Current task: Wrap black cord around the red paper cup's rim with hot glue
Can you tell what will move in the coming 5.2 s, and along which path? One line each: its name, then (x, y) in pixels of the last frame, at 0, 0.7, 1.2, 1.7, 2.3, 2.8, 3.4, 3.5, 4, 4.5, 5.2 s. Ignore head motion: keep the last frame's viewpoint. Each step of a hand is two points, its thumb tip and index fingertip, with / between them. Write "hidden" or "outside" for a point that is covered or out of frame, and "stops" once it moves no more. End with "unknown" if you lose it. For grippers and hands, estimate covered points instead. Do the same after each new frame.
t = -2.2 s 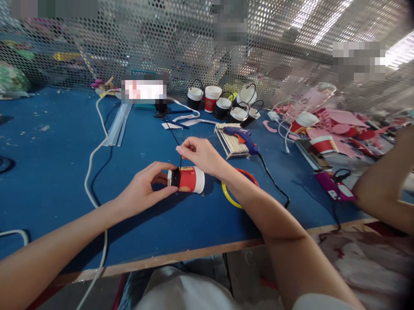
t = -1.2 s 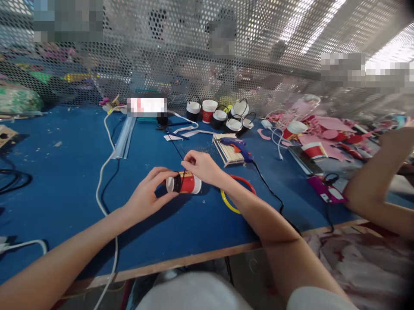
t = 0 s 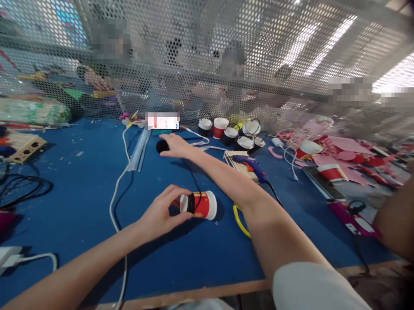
red paper cup with black cord band: (199, 205) (201, 209) (202, 207) (201, 202) (195, 196) (194, 195) (194, 195) (194, 196) (196, 197) (197, 200) (198, 201)
blue hot glue gun: (252, 165) (252, 164) (251, 164) (254, 154) (233, 194) (228, 201) (226, 206) (227, 202) (228, 204) (230, 197) (229, 196)
ball of black cord: (162, 146) (201, 136) (205, 139) stops
left hand: (190, 212)/(192, 195) (192, 216)/(195, 200) (192, 215)/(194, 197) (191, 212)/(191, 190) (186, 206)/(188, 184) (186, 203)/(186, 182) (186, 202)/(185, 183) (186, 203)/(186, 183) (186, 206)/(190, 184) (186, 209)/(192, 187) (187, 210)/(193, 190)
right hand: (164, 154)/(162, 141) (203, 139)/(203, 141) (255, 165)/(258, 165) (249, 169)/(253, 162) (223, 205)/(228, 209) (222, 210)/(230, 213) (222, 213)/(228, 215) (222, 212)/(228, 214) (224, 212)/(231, 214) (226, 207)/(229, 209) (225, 206)/(229, 209)

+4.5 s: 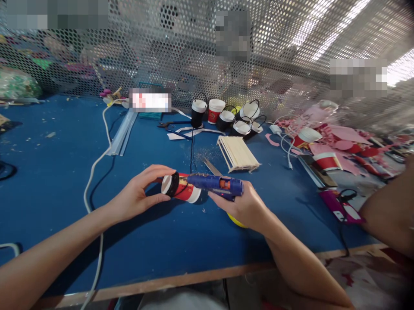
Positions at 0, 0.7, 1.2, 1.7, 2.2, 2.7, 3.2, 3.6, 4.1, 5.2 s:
red paper cup with black cord band: (182, 187) (183, 188) (181, 184) (180, 181) (181, 183) (183, 181) (184, 181) (191, 188) (192, 203) (195, 211)
blue hot glue gun: (217, 184) (217, 182) (216, 189) (212, 192) (222, 178) (251, 141) (241, 147) (249, 156) stops
left hand: (169, 196)/(176, 173) (169, 197)/(177, 176) (169, 195)/(174, 173) (170, 192)/(170, 170) (171, 193)/(171, 170) (173, 190)/(170, 169) (176, 191)/(172, 168) (181, 200)/(181, 172) (180, 210)/(181, 185) (181, 220)/(183, 194)
right hand: (213, 195)/(216, 197) (212, 193)/(216, 196) (212, 199)/(216, 204) (209, 202)/(217, 202) (211, 189)/(215, 191) (244, 145)/(245, 156) (245, 147)/(250, 153) (205, 157)/(198, 175) (189, 186)/(185, 182) (192, 173)/(198, 180)

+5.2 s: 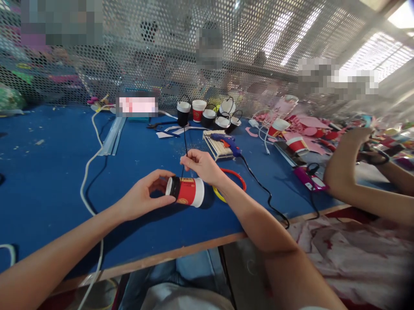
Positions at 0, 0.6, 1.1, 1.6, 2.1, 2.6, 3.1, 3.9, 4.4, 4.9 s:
red paper cup with black cord band: (186, 190) (187, 190) (185, 190) (186, 189) (186, 189) (185, 188) (185, 188) (181, 185) (176, 179) (179, 183)
left hand: (174, 198)/(174, 178) (173, 199)/(179, 181) (177, 193)/(175, 177) (175, 199)/(177, 178) (174, 198)/(177, 178) (174, 199)/(175, 177) (174, 198)/(176, 177) (172, 191)/(172, 178) (166, 185)/(168, 173) (171, 188)/(170, 173)
right hand: (180, 158)/(186, 165) (175, 167)/(185, 172) (175, 167)/(185, 173) (176, 166)/(185, 171) (175, 166)/(185, 171) (177, 164)/(186, 170) (176, 165)/(186, 171) (174, 165)/(181, 172) (185, 160)/(189, 164) (185, 156)/(190, 158)

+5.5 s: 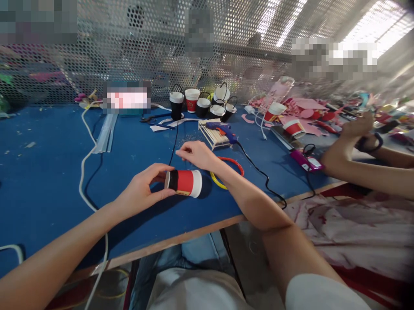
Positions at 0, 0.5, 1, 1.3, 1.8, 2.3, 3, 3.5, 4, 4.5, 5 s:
red paper cup with black cord band: (184, 182) (177, 174) (174, 170) (170, 165) (168, 166) (167, 165) (168, 165) (170, 169) (170, 169) (172, 171) (173, 171)
blue hot glue gun: (223, 130) (221, 129) (215, 119) (195, 140) (194, 155) (192, 159) (193, 161) (194, 158) (197, 162) (200, 157) (197, 154)
left hand: (174, 192)/(174, 171) (170, 183)/(167, 164) (166, 179)/(164, 160) (162, 173)/(159, 156) (161, 170)/(157, 155) (161, 171)/(157, 156) (162, 172)/(159, 157) (162, 177)/(161, 157) (163, 179)/(163, 159) (164, 180)/(165, 161) (164, 181)/(165, 163)
right hand: (176, 151)/(182, 157) (225, 136)/(227, 134) (214, 135)/(215, 130) (194, 156)/(192, 152) (191, 165)/(192, 163) (192, 168)/(195, 169) (193, 169)/(196, 169) (195, 168)/(201, 169) (197, 170)/(206, 172) (198, 166)/(204, 168) (196, 164)/(204, 167)

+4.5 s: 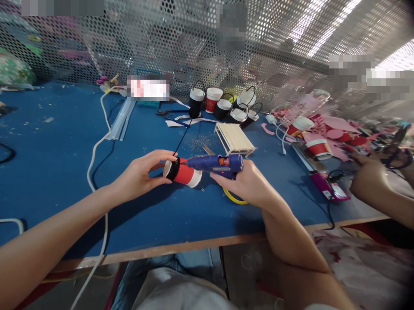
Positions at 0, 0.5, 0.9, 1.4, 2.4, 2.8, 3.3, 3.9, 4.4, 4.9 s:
red paper cup with black cord band: (183, 173) (184, 173) (184, 173) (181, 169) (185, 174) (184, 174) (183, 171) (182, 169) (185, 171) (189, 180)
blue hot glue gun: (217, 164) (214, 160) (215, 160) (214, 169) (214, 161) (215, 160) (217, 165) (248, 125) (240, 134) (246, 139)
left hand: (173, 181)/(177, 161) (173, 182)/(177, 162) (172, 183)/(177, 162) (174, 179)/(173, 157) (173, 185)/(177, 163) (173, 183)/(177, 162) (173, 181)/(175, 159) (173, 178)/(173, 157) (174, 181)/(176, 160) (178, 190)/(182, 170)
right hand: (212, 173)/(218, 177) (211, 171)/(218, 175) (210, 171)/(216, 176) (210, 178)/(215, 180) (209, 171)/(216, 174) (210, 172)/(215, 175) (211, 175)/(217, 178) (241, 133)/(242, 139) (243, 132)/(246, 135) (175, 151)/(177, 159)

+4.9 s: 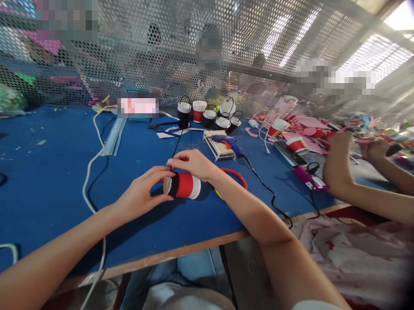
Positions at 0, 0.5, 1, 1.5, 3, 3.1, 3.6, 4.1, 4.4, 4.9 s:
blue hot glue gun: (229, 143) (229, 143) (229, 143) (229, 143) (229, 143) (229, 143) (229, 143) (229, 143) (227, 142) (229, 129)
left hand: (173, 196)/(175, 177) (174, 195)/(174, 172) (175, 200)/(177, 177) (175, 198)/(179, 179) (174, 192)/(175, 174) (174, 194)/(176, 175) (175, 200)/(184, 177) (173, 197)/(180, 177) (171, 194)/(177, 173) (170, 191)/(175, 171)
right hand: (167, 160)/(170, 167) (182, 150)/(185, 157) (181, 153)/(185, 160) (177, 160)/(182, 166) (176, 164)/(181, 169) (176, 163)/(182, 169) (169, 159)/(174, 163) (236, 126)/(229, 131) (234, 150)/(235, 147) (227, 147)/(229, 141)

